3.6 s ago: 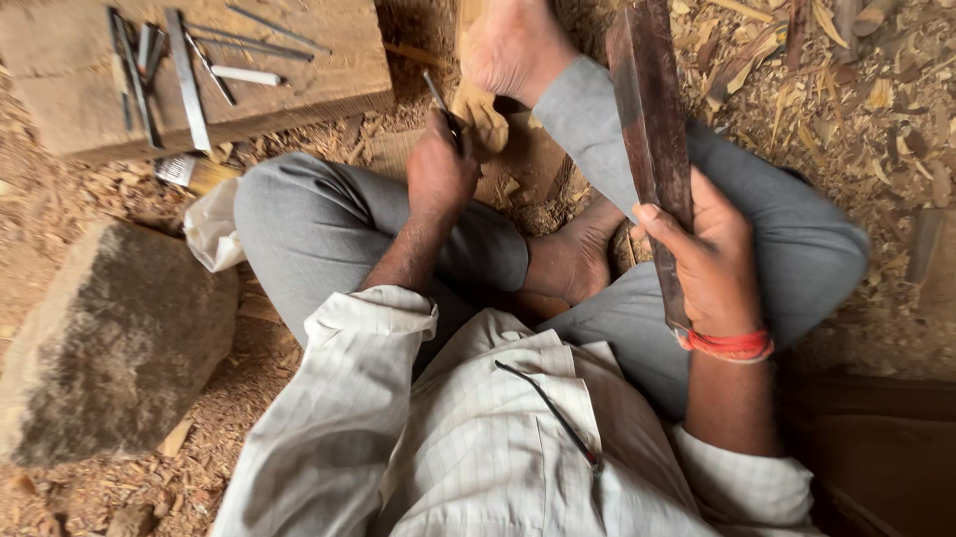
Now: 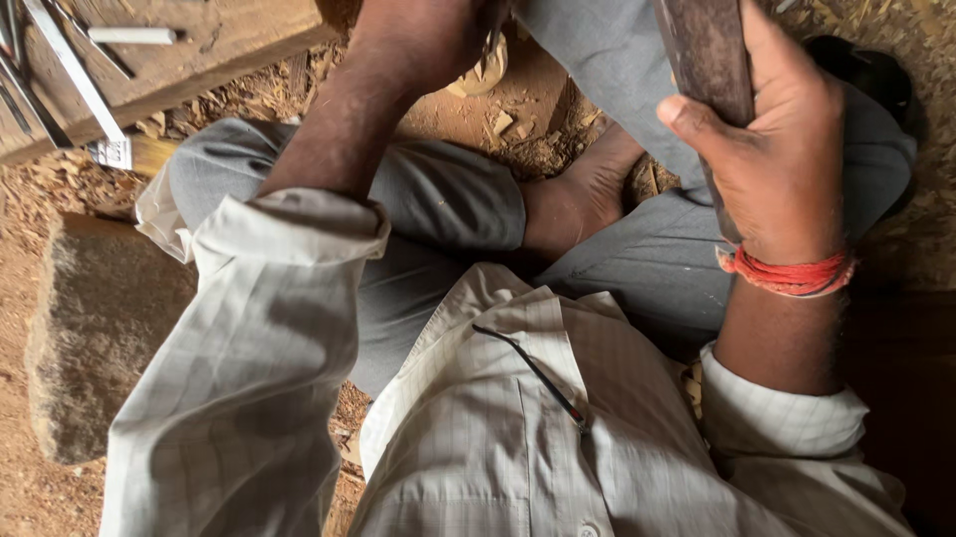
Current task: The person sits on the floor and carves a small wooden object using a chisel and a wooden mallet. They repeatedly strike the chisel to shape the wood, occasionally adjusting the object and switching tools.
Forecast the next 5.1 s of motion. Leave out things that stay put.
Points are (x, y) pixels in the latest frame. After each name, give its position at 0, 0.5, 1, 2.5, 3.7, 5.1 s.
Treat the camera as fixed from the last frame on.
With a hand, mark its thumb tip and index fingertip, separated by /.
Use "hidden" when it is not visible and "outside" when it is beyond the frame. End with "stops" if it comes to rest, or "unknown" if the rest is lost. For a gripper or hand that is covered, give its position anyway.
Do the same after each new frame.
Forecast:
dark wooden mallet bar: (710, 75) (720, 46) (684, 27) (718, 65) (715, 74) (681, 68)
thin dark metal chisel: hidden hidden hidden (481, 83) outside hidden
right hand: (660, 99)/outside (667, 65)/outside (659, 66)/(675, 18) (681, 102)/outside (690, 123)/(694, 66) (669, 106)/(673, 60)

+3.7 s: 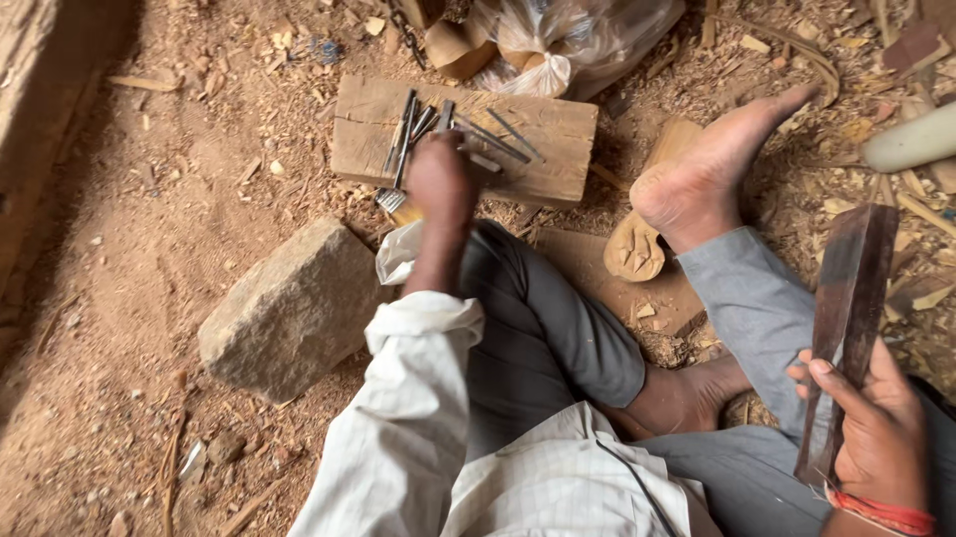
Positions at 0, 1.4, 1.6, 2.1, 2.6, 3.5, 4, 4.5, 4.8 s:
dark wooden mallet bar: (847, 336) (819, 320) (832, 319) (790, 354) (712, 394) (709, 371) (689, 385) (693, 370) (674, 403)
thin dark metal chisel: (445, 127) hidden (468, 142) stops
long narrow steel chisel: (405, 142) hidden (429, 138) (644, 295) (630, 304) (629, 298) (628, 300) (634, 290) (617, 277)
left hand: (463, 154)/(459, 140) (402, 143)/(376, 158) (436, 139)/(428, 131) (630, 329)/(653, 311) (626, 342)/(639, 329) (622, 328)/(638, 318) (626, 321)/(641, 312) (611, 312)/(641, 308) (605, 282)/(646, 266)
right hand: (817, 360)/(829, 323) (803, 341)/(813, 313) (808, 341)/(824, 303) (808, 360)/(842, 322) (722, 371)/(729, 365) (731, 360)/(732, 351) (729, 372)/(725, 359) (721, 376)/(731, 361) (707, 384)/(708, 373)

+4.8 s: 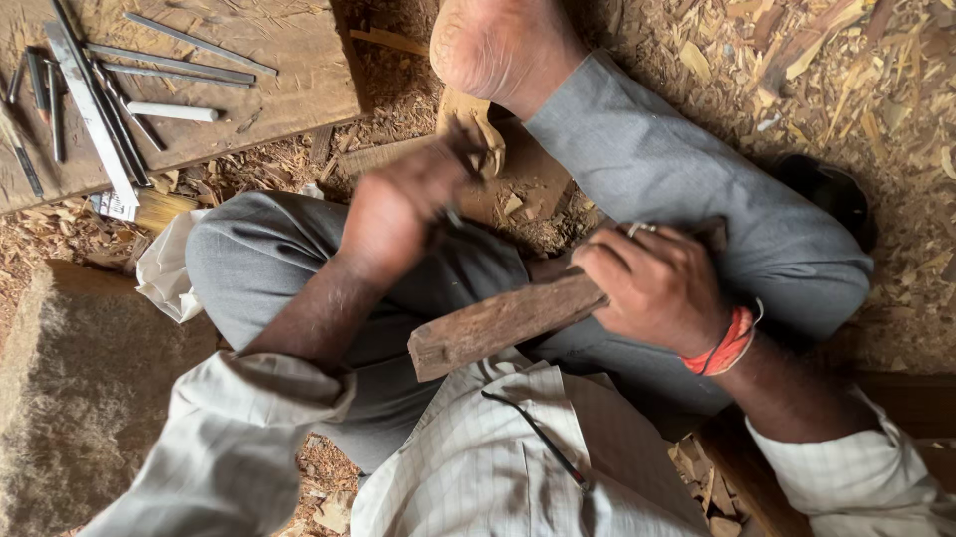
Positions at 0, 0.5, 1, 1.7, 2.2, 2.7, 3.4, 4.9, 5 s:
dark wooden mallet bar: (565, 301) (562, 311) (554, 251) (692, 155) (688, 142) (640, 166) hidden (633, 141) (630, 147)
long narrow steel chisel: (453, 186) (480, 214) (447, 182) (399, 135) (422, 99) (438, 103) hidden hidden hidden
left hand: (443, 198)/(479, 160) (484, 232)/(497, 212) (469, 218)/(489, 183) (407, 130)/(406, 105) (424, 97)/(405, 76) (422, 106)/(421, 96) (421, 117)/(421, 98) (430, 84)/(422, 87) (433, 92)/(430, 90)
right hand: (590, 264)/(588, 255) (588, 286)/(580, 270) (586, 258)/(606, 238) (666, 211)/(678, 177) (657, 198)/(676, 150) (611, 226)/(655, 126) (635, 138)/(623, 134) (628, 185)/(647, 102) (627, 191)/(647, 112)

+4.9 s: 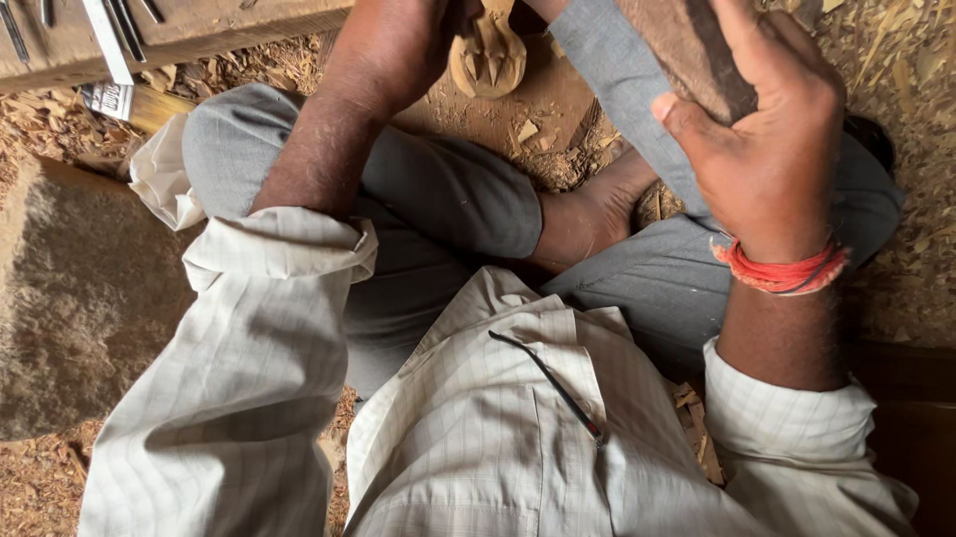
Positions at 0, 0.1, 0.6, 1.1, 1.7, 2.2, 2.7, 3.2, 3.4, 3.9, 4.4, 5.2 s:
dark wooden mallet bar: (690, 52) (686, 58) (715, 58) (615, 35) (710, 96) (758, 119) (698, 71) (635, 40) (620, 32) (678, 49) (596, 38) (697, 61)
left hand: (466, 1)/(457, 6) (468, 11)/(464, 10) (469, 22)/(467, 13) (472, 31)/(472, 1) (503, 12)/(507, 3) (496, 18)/(482, 9) (497, 13)/(480, 12) (486, 9)/(467, 18) (487, 18)/(469, 12) (492, 19)/(476, 13) (475, 35)/outside (497, 22)/(498, 10)
right hand: (674, 110)/outside (672, 117)/(716, 9) (683, 104)/outside (661, 102)/(674, 5) (657, 157)/(695, 95) (709, 144)/(804, 37) (654, 114)/(732, 3) (633, 77)/outside (628, 69)/(647, 3) (654, 92)/outside (620, 94)/outside (658, 103)/outside

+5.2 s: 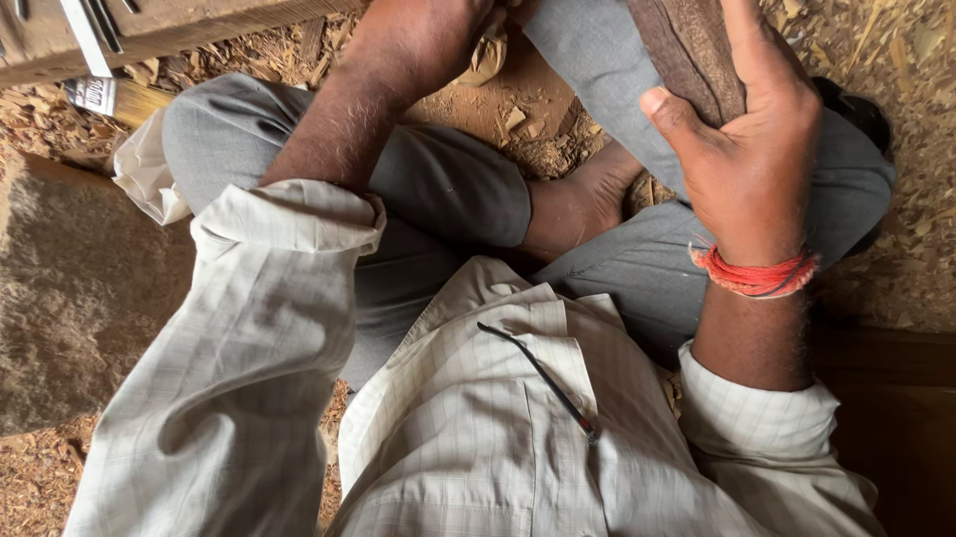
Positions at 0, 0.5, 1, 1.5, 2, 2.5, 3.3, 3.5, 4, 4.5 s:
dark wooden mallet bar: (690, 57) (691, 57) (734, 78) (746, 92) (737, 81) (729, 95) (737, 80) (746, 79) (742, 54) (721, 45)
wide flat silver chisel: (87, 36) (87, 36) (87, 36) (87, 36) outside outside (684, 18) (592, 53) (570, 38) (561, 39)
left hand: (486, 15)/(487, 3) (483, 22)/outside outside outside outside/(71, 4) outside/(64, 1) (676, 40)/outside (622, 41)/(622, 25) (609, 21)/outside (597, 13)/outside
right hand: (651, 100)/outside (646, 88)/outside (703, 112)/(742, 24) (725, 122)/(732, 94) (717, 121)/(732, 75) (702, 130)/(725, 62) (713, 134)/(750, 53) (722, 131)/(757, 48) (689, 140)/(768, 44) (652, 154)/(755, 71)

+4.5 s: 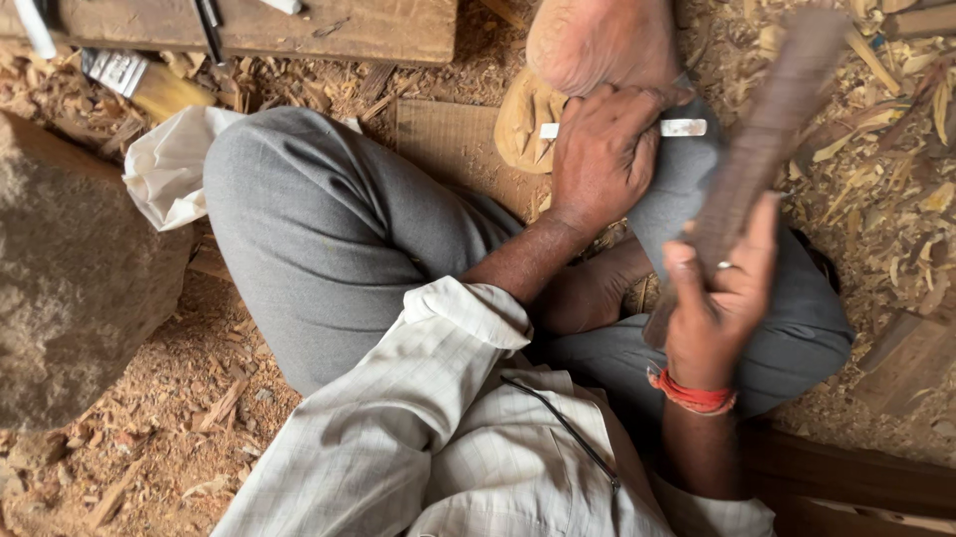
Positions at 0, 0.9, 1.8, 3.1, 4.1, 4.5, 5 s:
dark wooden mallet bar: (750, 172) (759, 126) (771, 155) (757, 197) (708, 181) (681, 182) (695, 183)
wide flat silver chisel: (623, 130) (622, 115) (624, 112) (461, 101) (535, 136) (530, 132) hidden
left hand: (656, 117)/(682, 92) (649, 100)/(673, 62) (650, 96)/(665, 57) (404, 62)/(444, 73) (519, 122)/(505, 112) (521, 122)/(502, 109) (522, 138)/(498, 139)
right hand: (679, 244)/(768, 197) (686, 229)/(774, 173) (703, 220)/(821, 160) (711, 263)/(767, 204) (676, 240)/(759, 176) (678, 238)/(762, 170) (676, 205)/(683, 159)

